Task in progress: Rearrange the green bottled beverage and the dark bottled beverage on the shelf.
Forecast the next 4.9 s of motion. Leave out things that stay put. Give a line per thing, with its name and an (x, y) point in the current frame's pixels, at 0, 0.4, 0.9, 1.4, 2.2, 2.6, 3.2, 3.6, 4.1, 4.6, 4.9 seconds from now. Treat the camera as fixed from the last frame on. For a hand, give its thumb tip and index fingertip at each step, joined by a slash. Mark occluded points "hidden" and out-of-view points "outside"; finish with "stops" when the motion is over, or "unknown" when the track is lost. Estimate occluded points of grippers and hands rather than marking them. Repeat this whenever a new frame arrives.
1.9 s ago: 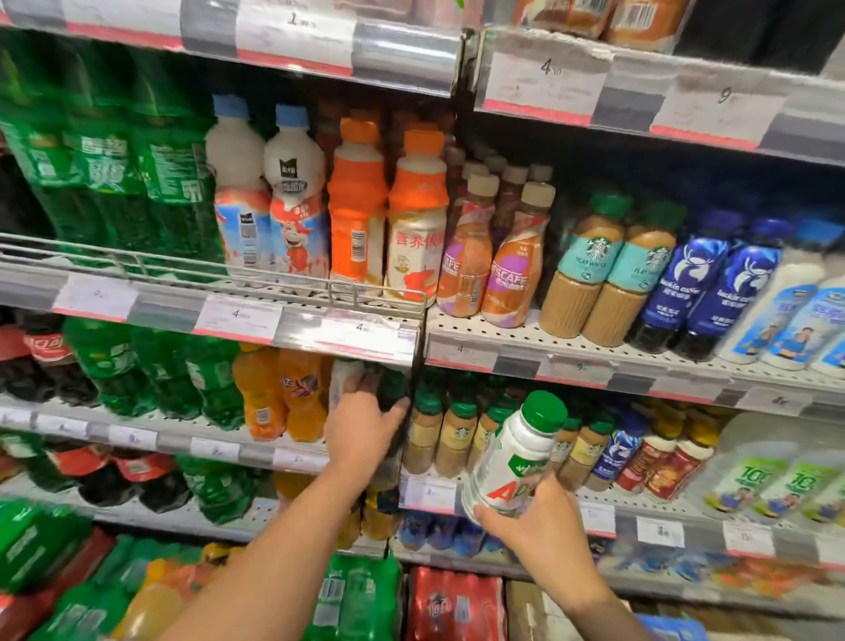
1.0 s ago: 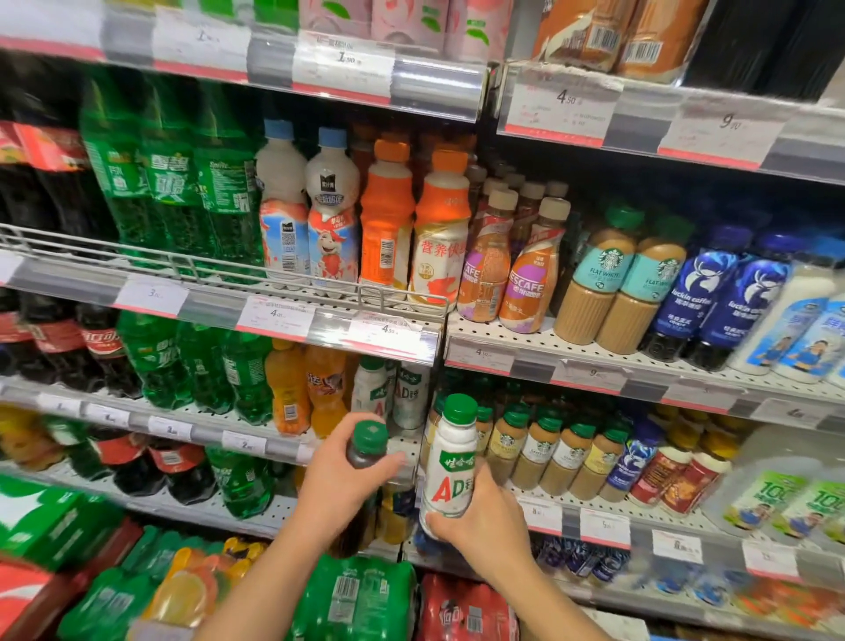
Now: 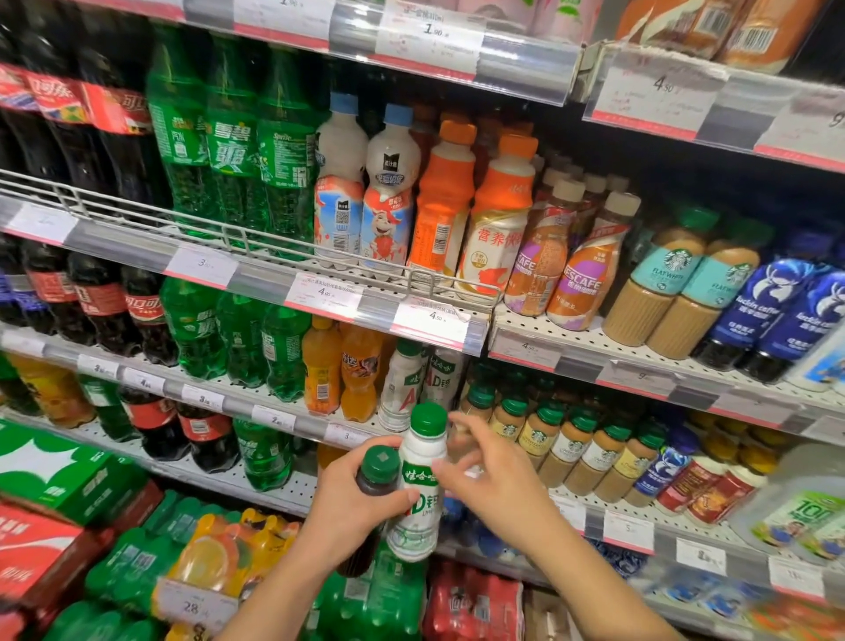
white AD milk bottle with green cap: (419, 482) (419, 498) (428, 430) (432, 403) (431, 402) (431, 404) (468, 390) (468, 390) hidden hidden hidden
dark Starbucks coffee bottle with green cap: (370, 502) (373, 512) (344, 495) (318, 494) (327, 492) (342, 497) (580, 445) (816, 388) outside outside outside
left hand: (415, 499)/(411, 448) (419, 515)/(409, 458) (392, 492)/(377, 452) (367, 493)/(349, 471) (377, 493)/(359, 472) (390, 468)/(373, 465) (634, 415)/(607, 390) outside outside outside outside
right hand: (429, 466)/(440, 413) (414, 444)/(438, 430) (444, 405)/(471, 400) (435, 373)/(465, 384) (445, 369)/(455, 369) (439, 379)/(457, 361) (536, 498)/(557, 417) (724, 422)/(741, 372) outside outside outside

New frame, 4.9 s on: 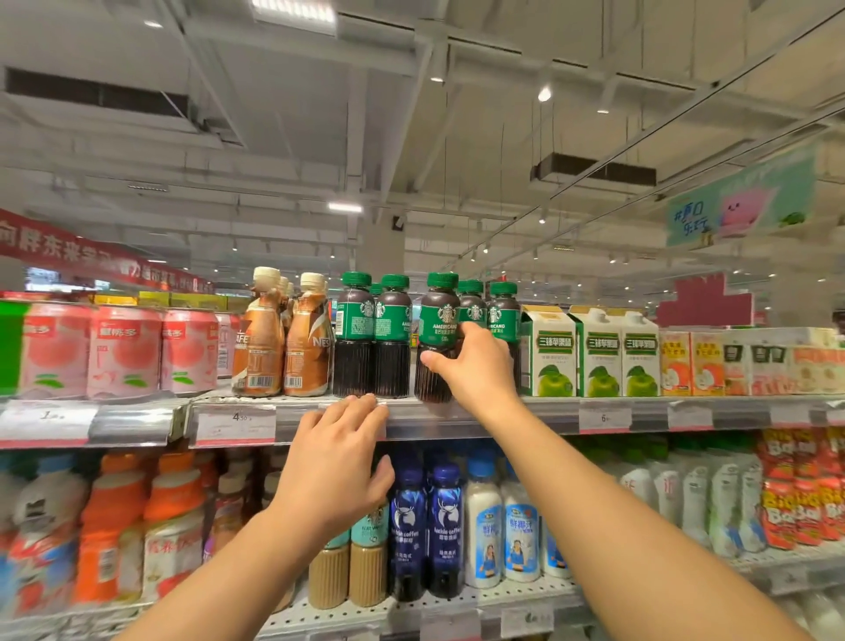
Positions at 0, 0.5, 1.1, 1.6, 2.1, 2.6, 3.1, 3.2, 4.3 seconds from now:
left hand: (388, 462)/(380, 418) (392, 452)/(385, 405) (394, 450)/(386, 404) (375, 419)/(380, 393) (363, 284)/(340, 248) (372, 289)/(348, 269) (376, 285)/(352, 260) (377, 286)/(354, 261) (411, 402)/(397, 394)
right hand: (421, 353)/(444, 344) (418, 357)/(459, 340) (424, 371)/(454, 366) (477, 353)/(488, 359) (496, 359)/(527, 370) (494, 360)/(531, 374) (488, 360)/(524, 373) (489, 361)/(524, 374) (486, 441)/(491, 429)

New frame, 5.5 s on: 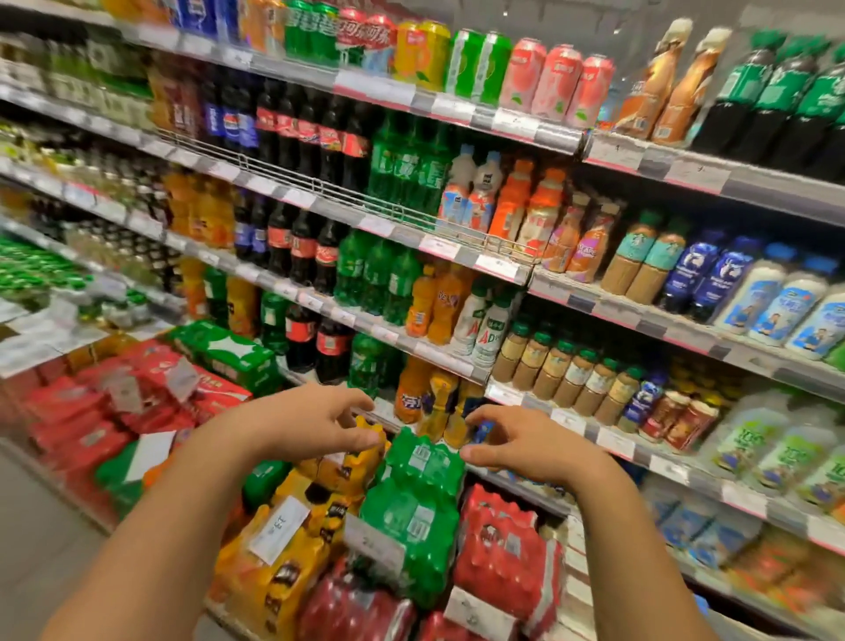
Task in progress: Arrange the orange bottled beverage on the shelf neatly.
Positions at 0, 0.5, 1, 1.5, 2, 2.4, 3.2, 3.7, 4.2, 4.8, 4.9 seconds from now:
small Minute Maid orange juice bottle: (421, 301) (421, 301) (421, 301) (421, 301) (420, 303) (386, 292) (252, 296) (181, 280) (139, 263) (71, 229) (75, 227)
left hand: (384, 434)/(381, 406) (355, 361)/(358, 347) (364, 303)/(371, 287) (325, 292)/(333, 280) (291, 284)/(302, 284) (293, 282)/(307, 279) (256, 288)/(254, 267) (176, 262)/(185, 243) (128, 245)/(137, 225) (64, 207)/(68, 192) (66, 204)/(71, 192)
right hand: (459, 448)/(462, 419) (412, 368)/(419, 355) (439, 294)/(457, 281) (413, 282)/(426, 281) (417, 286)/(426, 284) (382, 267)/(390, 257) (247, 263)/(240, 242) (207, 279)/(226, 274) (162, 266)/(183, 262) (122, 247)/(143, 240) (125, 242)/(146, 236)

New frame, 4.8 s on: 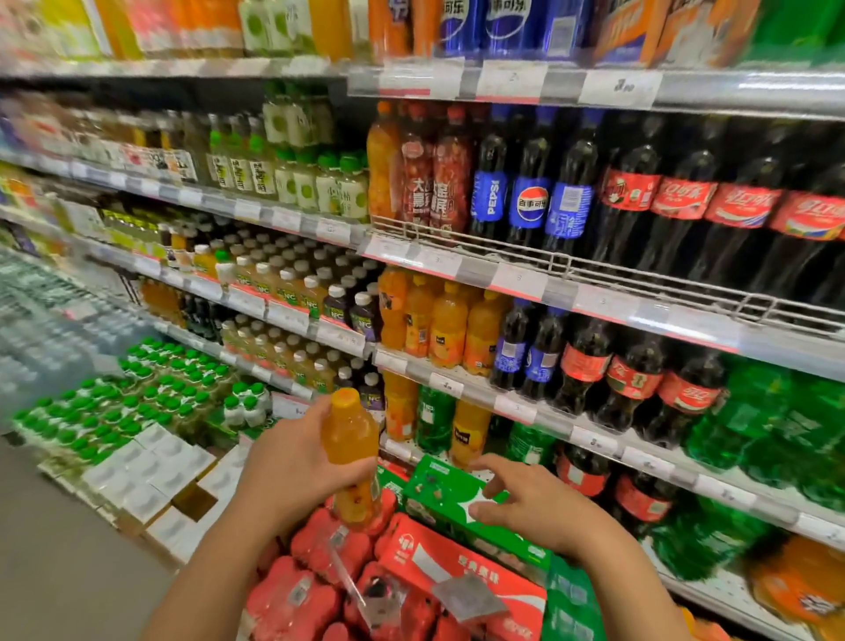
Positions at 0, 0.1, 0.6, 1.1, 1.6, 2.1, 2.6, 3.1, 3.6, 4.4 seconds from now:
small Minute Maid orange juice bottle: (351, 456) (346, 440) (285, 372) (267, 366) (263, 363) (270, 367) (299, 349) (356, 319) (382, 308) (396, 314)
orange Fanta bottle with yellow cap: (393, 308) (393, 308) (393, 308) (393, 308) (391, 309) (382, 321) (406, 363) (451, 394) (486, 409) (499, 427)
left hand: (380, 461)/(345, 398) (367, 440)/(339, 387) (287, 363)/(281, 330) (262, 349)/(261, 325) (260, 348)/(261, 321) (271, 354)/(261, 336) (302, 346)/(296, 322) (365, 317)/(359, 289) (389, 308)/(383, 282) (403, 307)/(392, 296)
right hand: (467, 504)/(465, 458) (454, 480)/(455, 437) (381, 313)/(402, 286) (377, 286)/(390, 296) (371, 276)/(386, 290) (353, 310)/(377, 297) (388, 335)/(405, 331) (434, 366)/(453, 349) (461, 381)/(485, 365) (476, 401)/(495, 380)

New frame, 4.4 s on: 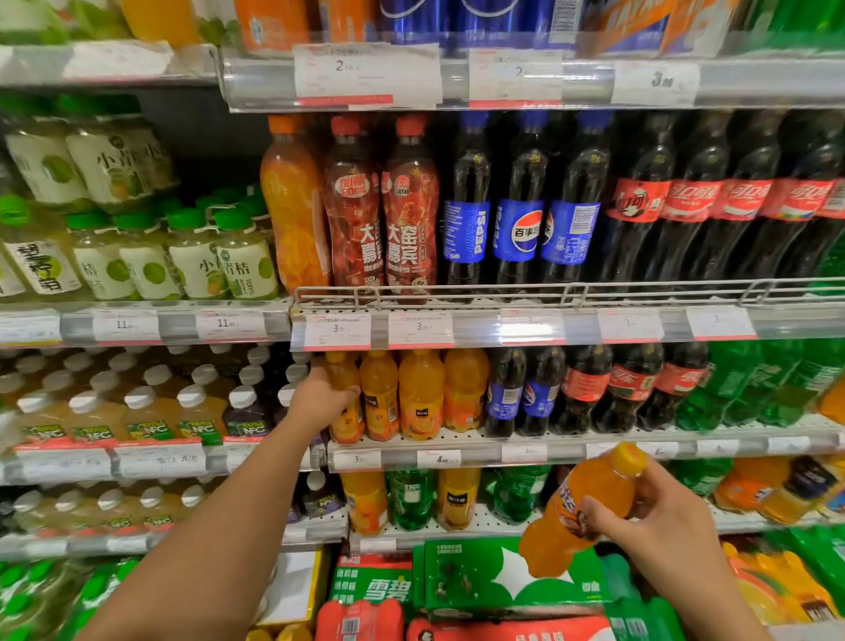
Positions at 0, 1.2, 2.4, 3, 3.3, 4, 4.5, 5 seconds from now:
orange Fanta bottle with yellow cap: (581, 510) (658, 547) (665, 548) (733, 536) (828, 569) outside outside outside
left hand: (359, 388)/(332, 376) (469, 387)/(456, 381) (483, 387)/(455, 377) (590, 419)/(585, 399) (702, 443)/(694, 408) outside outside outside
right hand: (578, 507)/(594, 472) (668, 549)/(691, 522) (677, 549)/(698, 525) (781, 537)/(789, 517) outside outside outside outside

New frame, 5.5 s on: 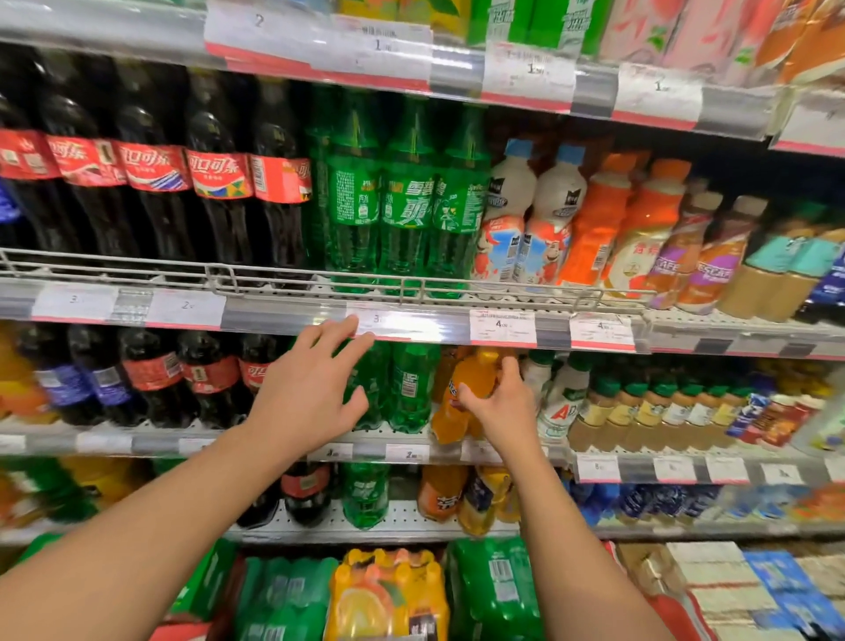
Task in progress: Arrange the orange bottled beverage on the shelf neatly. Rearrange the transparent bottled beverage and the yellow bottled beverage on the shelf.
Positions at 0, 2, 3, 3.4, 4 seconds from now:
orange Fanta bottle with yellow cap: (465, 395) (451, 389) (439, 394) (439, 394) hidden
left hand: (359, 394)/(366, 340) (360, 392)/(365, 335) outside unknown
right hand: (458, 386)/(488, 378) (464, 363)/(468, 366) (71, 614)/(87, 545) unknown

